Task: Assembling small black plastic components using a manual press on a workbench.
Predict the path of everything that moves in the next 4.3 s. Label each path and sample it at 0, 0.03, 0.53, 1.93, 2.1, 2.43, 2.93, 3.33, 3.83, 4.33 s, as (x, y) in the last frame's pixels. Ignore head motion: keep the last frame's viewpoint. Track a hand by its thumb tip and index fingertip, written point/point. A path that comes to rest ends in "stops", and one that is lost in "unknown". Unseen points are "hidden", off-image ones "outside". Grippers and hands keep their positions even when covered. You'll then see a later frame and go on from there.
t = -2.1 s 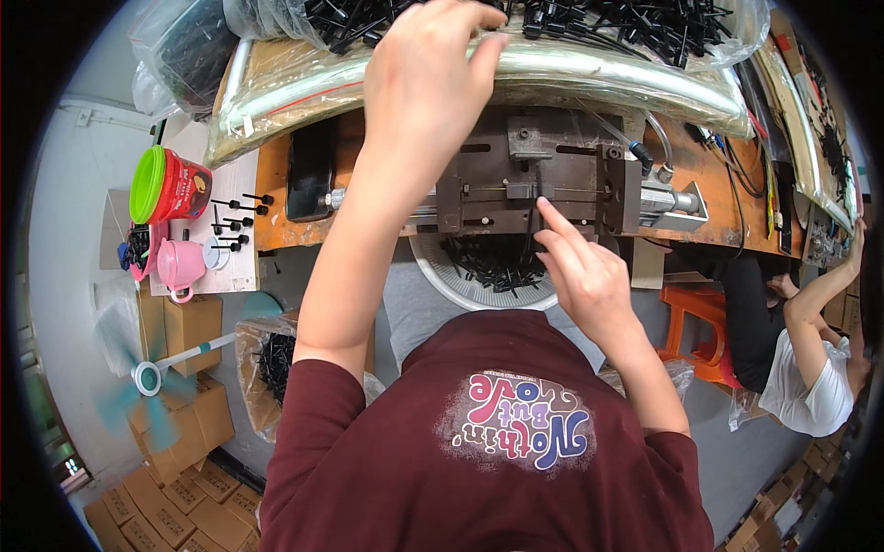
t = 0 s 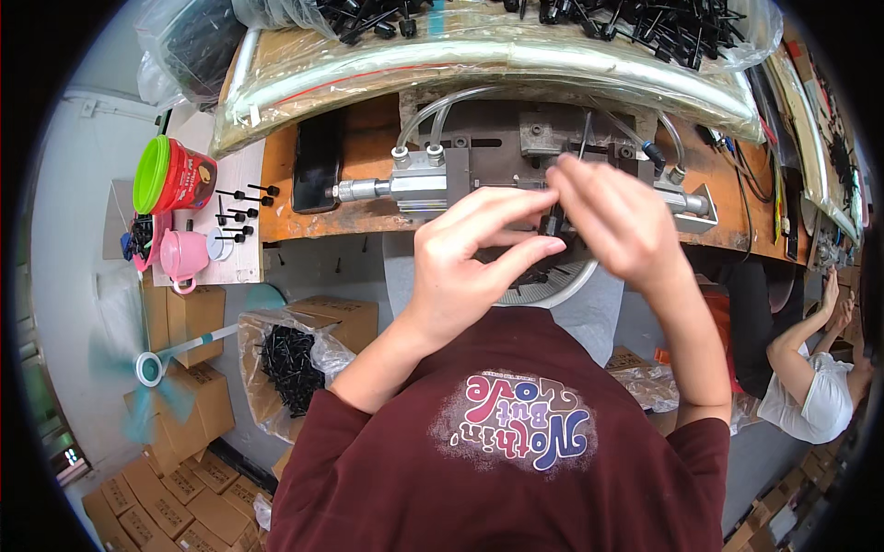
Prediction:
black plastic stem with cap: (552, 219) (553, 224) (540, 173) hidden hidden hidden hidden hidden hidden hidden
black plastic stem with cap: (584, 141) (585, 144) (616, 230) (540, 172) (539, 173) (540, 199) hidden hidden hidden hidden
black plastic stem with cap: hidden hidden (634, 251) (612, 249) (585, 260) (573, 205) (553, 235) (569, 253) (575, 261) (576, 261)
left hand: (539, 243)/(545, 192) (539, 247)/(550, 204) (538, 246)/(542, 227) (534, 242)/(542, 222) (533, 242)/(539, 222) (529, 271)/(536, 250) (537, 269)/(546, 248) (545, 307)/(558, 279) (547, 327)/(555, 298) (546, 326)/(554, 298)
right hand: (582, 198)/(570, 161) (574, 217)/(563, 180) (615, 224)/(618, 200) (581, 257)/(612, 216) (573, 269)/(590, 250) (562, 273)/(571, 252) (592, 234)/(573, 208) (606, 199)/(587, 201) (613, 210)/(587, 218) (605, 224)/(582, 228)

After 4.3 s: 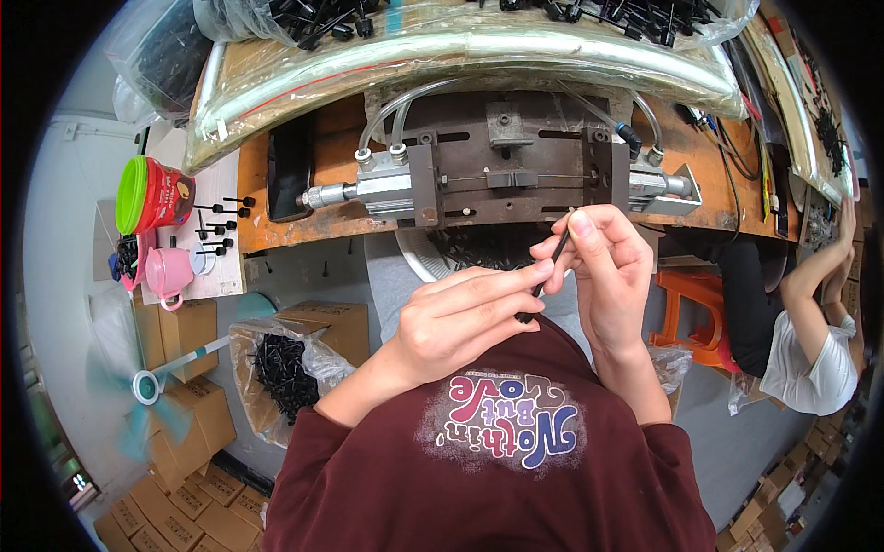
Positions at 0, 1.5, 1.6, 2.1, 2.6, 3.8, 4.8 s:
black plastic stem with cap: (552, 258) (514, 167) (512, 164) (512, 172) hidden hidden hidden
black plastic stem with cap: hidden (546, 14) (546, 12) (567, 138) (512, 168) hidden hidden
black plastic stem with cap: hidden hidden hidden hidden hidden (575, 16) (565, 31)
left hand: (527, 327)/(532, 298) (517, 239)/(516, 219) (516, 238)/(517, 219) (525, 234)/(518, 208) (529, 12)/outside (511, 246)/(513, 229) (590, 163)/(592, 133)
right hand: (581, 218)/(557, 223) (538, 13)/outside (530, 19)/outside (567, 191)/(573, 152) (516, 239)/(516, 224) (561, 15)/(566, 3) (585, 23)/(578, 6)

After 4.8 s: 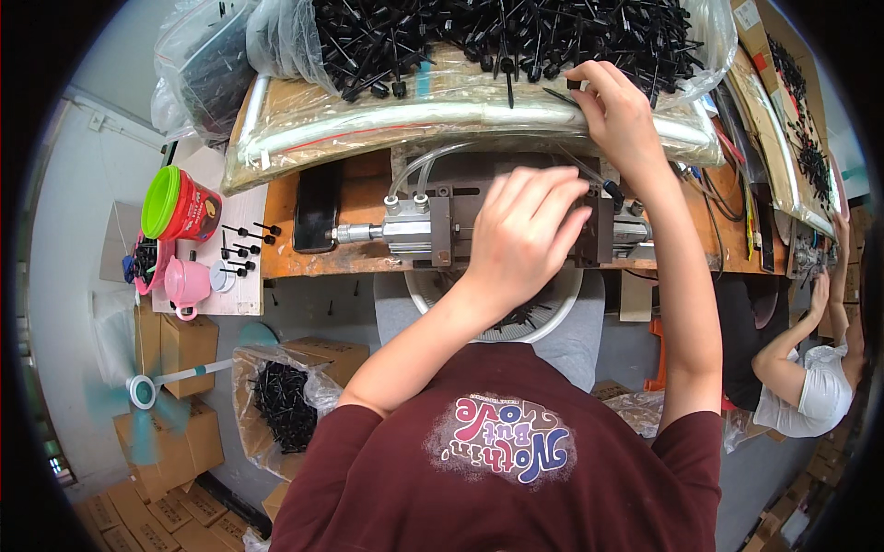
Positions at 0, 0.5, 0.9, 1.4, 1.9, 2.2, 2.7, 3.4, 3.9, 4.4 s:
black plastic stem with cap: (562, 98) (583, 123) (511, 225) (514, 218) hidden hidden hidden hidden hidden hidden
black plastic stem with cap: (575, 83) (597, 80) (602, 145) (566, 244) (519, 222) (513, 213) (512, 244) hidden hidden hidden
black plastic stem with cap: (508, 81) (508, 81) (508, 81) (508, 81) (502, 91) (497, 99) (487, 114) (514, 215) (515, 220) hidden
black plastic stem with cap: hidden hidden hidden hidden hidden hidden hidden (531, 75) (578, 79) (530, 214)
black plastic stem with cap: hidden hidden hidden hidden hidden hidden hidden (534, 87) (598, 94) (544, 205)
left hand: (579, 215)/(580, 189) (589, 148)/(585, 118) (516, 292)/(515, 271) (515, 285)/(516, 267) (516, 92)/(505, 83) (499, 60)/(489, 47) (508, 187)/(511, 152) (514, 286)/(517, 269) (526, 288)/(529, 258) (533, 262)/(532, 234)
right hand: (579, 91)/(574, 75) (592, 90)/(596, 74) (586, 185)/(591, 159) (564, 266)/(567, 241) (529, 296)/(526, 275) (524, 287)/(517, 267) (552, 161)/(559, 151) (548, 76)/(521, 53) (572, 88)/(566, 67) (545, 253)/(535, 215)

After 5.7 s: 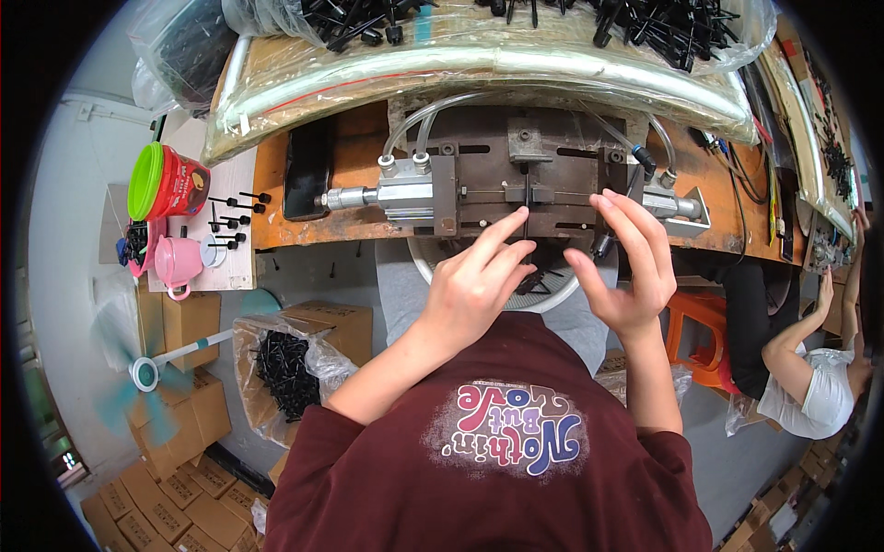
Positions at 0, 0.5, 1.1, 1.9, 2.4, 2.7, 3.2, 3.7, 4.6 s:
black plastic stem with cap: (528, 197) (531, 179) hidden hidden hidden hidden hidden hidden hidden
black plastic stem with cap: (608, 237) (575, 248) (529, 183) hidden hidden hidden hidden hidden hidden
black plastic stem with cap: hidden hidden hidden (559, 60) (530, 184) (530, 182) (526, 245) hidden hidden
black plastic stem with cap: (604, 32) (604, 32) (604, 32) (604, 34) (586, 71) (610, 134) (538, 186) (526, 179) hidden
black plastic stem with cap: hidden hidden hidden hidden hidden (499, 13) (502, 16) (504, 20) (507, 30)
left hand: (529, 269)/(526, 248) (531, 259)/(532, 236) outside (562, 134)/(555, 84) (531, 257)/(529, 241) (529, 257)/(530, 237) (497, 27)/(502, 3) outside (530, 60)/(524, 33)
right hand: (574, 246)/(602, 200) (570, 263)/(585, 240) (540, 260)/(539, 242) (614, 52)/(618, 32) (571, 86)/(564, 42) (591, 181)/(604, 152) (539, 264)/(546, 247) (529, 252)/(537, 241) (583, 24)/(581, 4)

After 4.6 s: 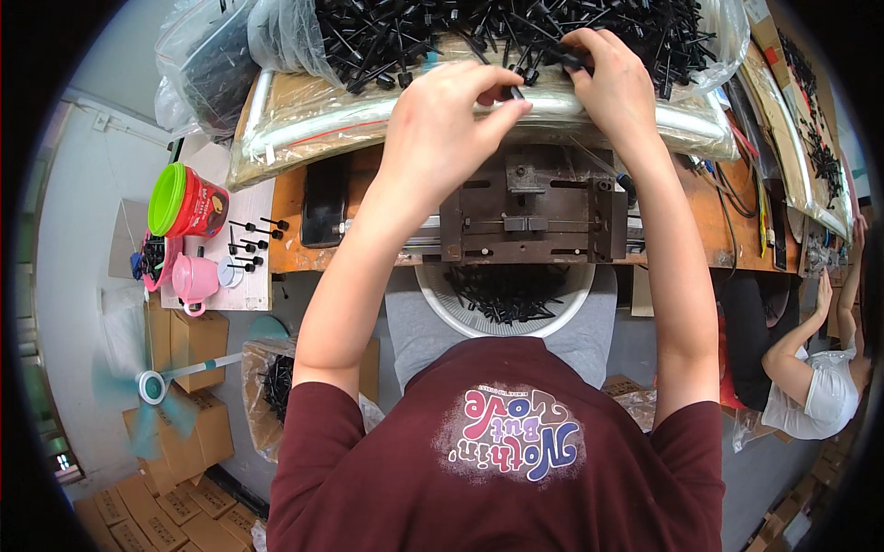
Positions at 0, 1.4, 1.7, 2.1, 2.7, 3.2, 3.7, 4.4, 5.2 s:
black plastic stem with cap: (575, 58) (571, 153) (552, 194) (526, 215) (526, 209) (527, 219) hidden hidden hidden
black plastic stem with cap: hidden hidden hidden hidden hidden (690, 93) (535, 236) (528, 212) hidden
black plastic stem with cap: hidden hidden hidden hidden hidden hidden (602, 218) (601, 258) hidden
black plastic stem with cap: hidden hidden hidden hidden hidden (708, 114) (621, 269) (624, 300) (623, 270)
left hand: (520, 103)/(514, 78) (540, 275)/(532, 237) (543, 261)/(552, 229) (532, 294)/(525, 269) (533, 282)/(527, 264) (534, 297)/(526, 277) (526, 288)/(530, 254) (534, 281)/(530, 259) (510, 280)/(522, 272)
right hand: (569, 62)/(567, 43) (567, 161)/(565, 154) (554, 223)/(539, 224) (681, 108)/(686, 101) (661, 95)/(669, 67) (688, 99)/(690, 76) (610, 218)/(599, 183) (613, 261)/(600, 231) (594, 279)/(611, 210)

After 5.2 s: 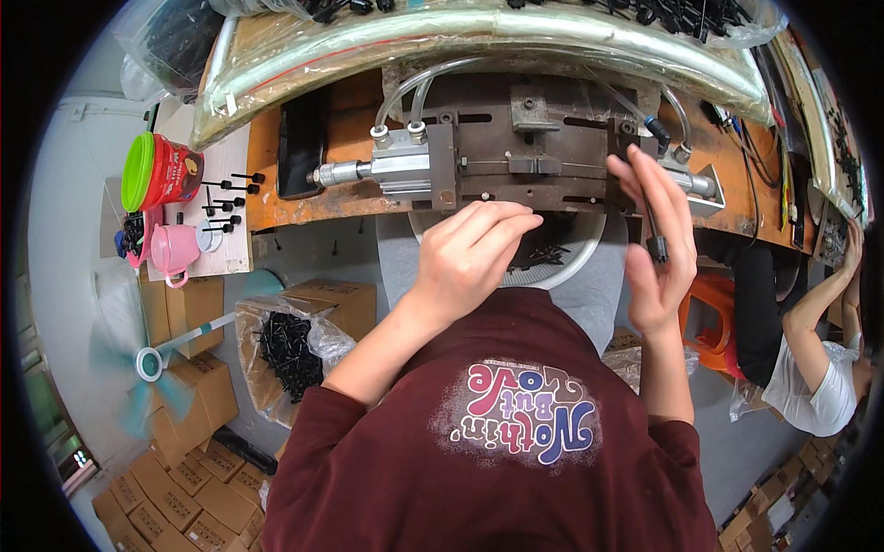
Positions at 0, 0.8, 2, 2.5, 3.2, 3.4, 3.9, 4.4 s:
black plastic stem with cap: (653, 232) (537, 161) hidden hidden hidden hidden hidden hidden
black plastic stem with cap: hidden hidden hidden hidden (528, 303) (527, 316) (482, 273) (479, 280)
left hand: (516, 230)/(530, 221) (498, 283)/(496, 279) (488, 312)/(504, 297) (503, 317)/(512, 302) (505, 276)/(514, 264) (517, 298)/(528, 290) (481, 271)/(495, 279) (492, 280)/(496, 282)
right hand: (619, 239)/(642, 158) (539, 235)/(541, 220) (524, 252)/(531, 240) (552, 216)/(560, 205) (530, 312)/(521, 326) (525, 330)/(516, 340) (581, 245)/(583, 237) (560, 234)/(565, 220)

